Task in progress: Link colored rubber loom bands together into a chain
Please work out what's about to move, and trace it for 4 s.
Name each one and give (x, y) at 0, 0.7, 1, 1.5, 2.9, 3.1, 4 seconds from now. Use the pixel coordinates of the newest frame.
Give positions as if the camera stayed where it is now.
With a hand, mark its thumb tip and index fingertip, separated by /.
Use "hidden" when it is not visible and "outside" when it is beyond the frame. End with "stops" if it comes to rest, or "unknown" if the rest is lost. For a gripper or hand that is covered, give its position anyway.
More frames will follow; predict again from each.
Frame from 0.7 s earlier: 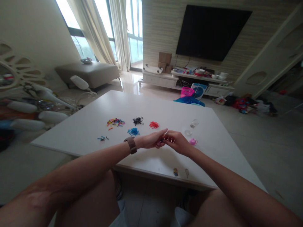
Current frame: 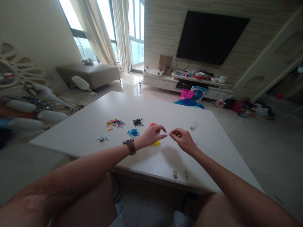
left hand: (167, 136)/(165, 134) (166, 135)/(165, 136) (166, 136)/(165, 136) (166, 135)/(164, 136) (166, 134)/(164, 135) (167, 135)/(165, 135) (161, 129)/(160, 130)
right hand: (169, 134)/(170, 136) (169, 135)/(170, 136) (170, 134)/(169, 134) (171, 134)/(171, 136) (171, 134)/(172, 136) (170, 135)/(171, 137) (175, 131)/(176, 132)

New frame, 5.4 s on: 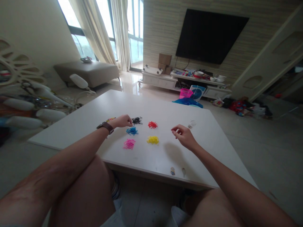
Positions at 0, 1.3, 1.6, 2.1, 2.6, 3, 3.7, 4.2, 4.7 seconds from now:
left hand: (132, 127)/(132, 127) (161, 146)/(167, 140) (161, 146)/(168, 140) (162, 138)/(163, 134) (164, 136)/(163, 135) (163, 135)/(163, 135) (156, 129)/(155, 130) (162, 134)/(161, 134) (133, 138)/(133, 138)
right hand: (172, 131)/(172, 132) (162, 142)/(159, 142) (161, 143)/(159, 143) (167, 135)/(167, 136) (167, 136)/(166, 135) (167, 135)/(167, 136) (169, 132)/(168, 134) (166, 136)/(166, 135) (171, 135)/(170, 136)

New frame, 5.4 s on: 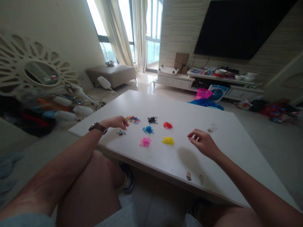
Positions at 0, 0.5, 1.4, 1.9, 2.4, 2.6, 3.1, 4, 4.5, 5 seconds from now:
left hand: (127, 130)/(128, 128) (119, 133)/(120, 133) (125, 133)/(127, 132) (126, 131)/(125, 131) (118, 139)/(118, 138) (121, 138)/(119, 137) (134, 125)/(131, 127) (133, 124)/(131, 125) (132, 122)/(129, 124) (153, 134)/(153, 133)
right hand: (190, 138)/(189, 140) (190, 139)/(190, 141) (188, 140)/(188, 142) (188, 141)/(188, 143) (188, 141)/(188, 143) (188, 141)/(188, 143) (189, 141)/(188, 144) (185, 147)/(184, 150) stops

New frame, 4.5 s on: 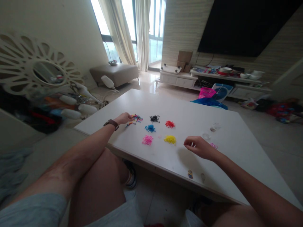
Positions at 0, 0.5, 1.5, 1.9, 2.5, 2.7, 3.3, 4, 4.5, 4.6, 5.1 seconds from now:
blue loom band: hidden hidden hidden hidden hidden hidden hidden hidden (157, 123) (167, 129) (182, 135)
left hand: (135, 120)/(132, 122) (155, 132)/(155, 132) (146, 134)/(146, 134) (132, 124)/(132, 123) (134, 121)/(132, 121) (133, 121)/(130, 120) (132, 124)/(132, 123) (131, 119)/(130, 119) (156, 125)/(156, 125) (165, 130)/(165, 129) (180, 136)/(181, 135)
right hand: (187, 146)/(186, 149) (186, 147)/(185, 149) (189, 147)/(188, 150) (190, 147)/(189, 150) (189, 147)/(188, 149) (189, 147)/(188, 150) (189, 148)/(188, 150) (189, 148)/(188, 151) (185, 143)/(183, 144) (183, 140)/(182, 140) (186, 136)/(185, 139)

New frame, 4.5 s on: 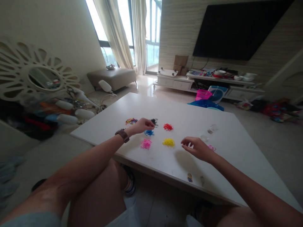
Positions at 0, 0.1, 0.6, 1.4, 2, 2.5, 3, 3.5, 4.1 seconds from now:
blue loom band: (155, 126) (165, 132) (180, 138) (181, 139) (180, 138) (149, 127) hidden hidden hidden
yellow loom band: hidden hidden hidden hidden hidden hidden (166, 133) (177, 144) (173, 143)
left hand: (154, 129)/(154, 128) (163, 133)/(163, 133) (178, 139)/(179, 138) (178, 138)/(177, 140) (179, 137)/(175, 139) (148, 129)/(147, 128) (168, 131)/(170, 133) (178, 146)/(181, 147) (177, 142)/(178, 145)
right hand: (183, 146)/(182, 147) (181, 143)/(180, 143) (183, 139)/(183, 142) (184, 140)/(183, 142) (183, 140)/(183, 142) (186, 142)/(185, 143) (185, 142)/(184, 143) (180, 145)/(176, 144) (182, 144)/(181, 145)

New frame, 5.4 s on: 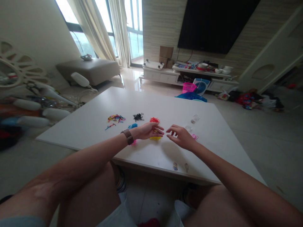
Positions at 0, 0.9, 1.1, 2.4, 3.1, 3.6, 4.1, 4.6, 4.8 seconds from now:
black loom band: hidden hidden (166, 133) (166, 130) (165, 127) (168, 131) (167, 129) (165, 127) hidden
left hand: (160, 124)/(163, 129) (163, 134)/(165, 133) (166, 132)/(164, 134) (167, 130)/(164, 132) (161, 124)/(159, 126) (166, 131)/(165, 133) (162, 126)/(161, 129) (161, 125)/(161, 128) (143, 114)/(143, 115)
right hand: (168, 136)/(166, 135) (167, 135)/(167, 136) (168, 134)/(168, 136) (169, 133)/(169, 134) (171, 130)/(171, 132) (170, 131)/(170, 134) (172, 130)/(171, 132) (170, 130)/(170, 130) (173, 129)/(173, 128)

